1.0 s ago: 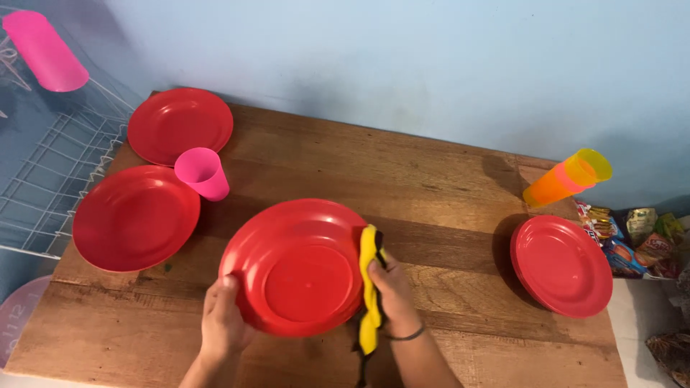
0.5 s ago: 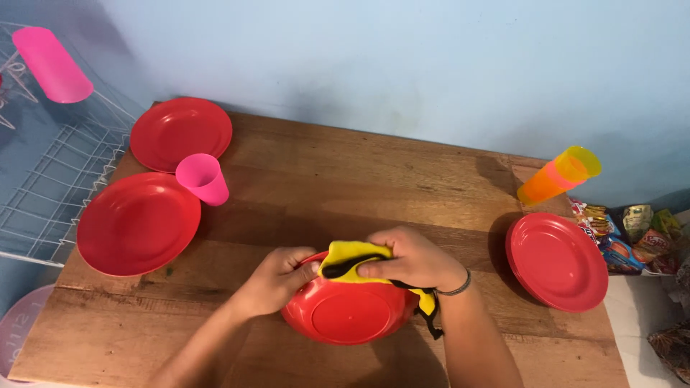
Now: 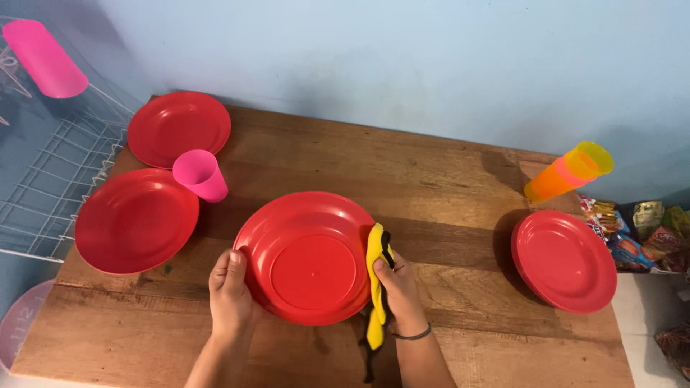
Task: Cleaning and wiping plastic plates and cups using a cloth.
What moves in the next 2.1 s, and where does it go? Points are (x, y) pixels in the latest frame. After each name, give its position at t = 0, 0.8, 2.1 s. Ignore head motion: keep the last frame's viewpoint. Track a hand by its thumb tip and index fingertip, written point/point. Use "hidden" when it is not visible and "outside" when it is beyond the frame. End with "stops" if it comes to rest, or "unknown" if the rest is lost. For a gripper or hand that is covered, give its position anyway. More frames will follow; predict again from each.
red plastic plate: (308, 258) (314, 234) (310, 238)
yellow and black cloth: (378, 286) (365, 274) (302, 284)
left hand: (238, 254)/(254, 251) (256, 243)/(265, 231) (247, 266)/(284, 251)
right hand: (378, 262)/(372, 255) (373, 247)/(363, 234) (283, 311)/(276, 275)

